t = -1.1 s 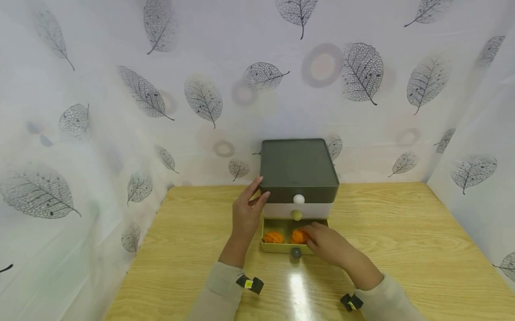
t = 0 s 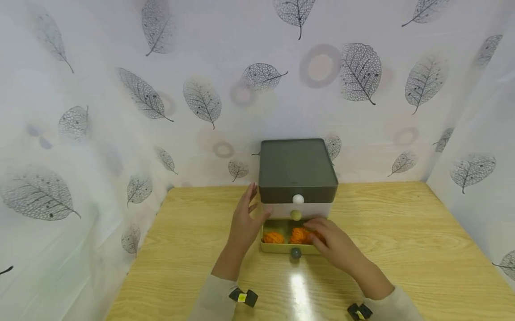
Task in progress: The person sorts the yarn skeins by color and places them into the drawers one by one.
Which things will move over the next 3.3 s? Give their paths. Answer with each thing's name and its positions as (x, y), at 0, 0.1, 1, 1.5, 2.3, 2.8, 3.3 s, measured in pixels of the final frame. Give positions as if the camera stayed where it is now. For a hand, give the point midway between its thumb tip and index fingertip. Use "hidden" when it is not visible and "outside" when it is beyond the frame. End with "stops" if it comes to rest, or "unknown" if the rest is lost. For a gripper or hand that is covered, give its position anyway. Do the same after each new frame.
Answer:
larger orange yarn skein: (303, 235) (304, 236) (307, 232) (307, 232) (308, 228) (308, 223) hidden
yellow-green drawer with gray knob: (295, 242) (295, 242) (295, 242) (296, 241) (296, 238) (296, 232) (296, 228)
left hand: (263, 196) (263, 199) (266, 229) (266, 232) (266, 226) (266, 222) (266, 220)
right hand: (308, 232) (310, 232) (327, 231) (326, 231) (325, 226) (324, 220) (323, 217)

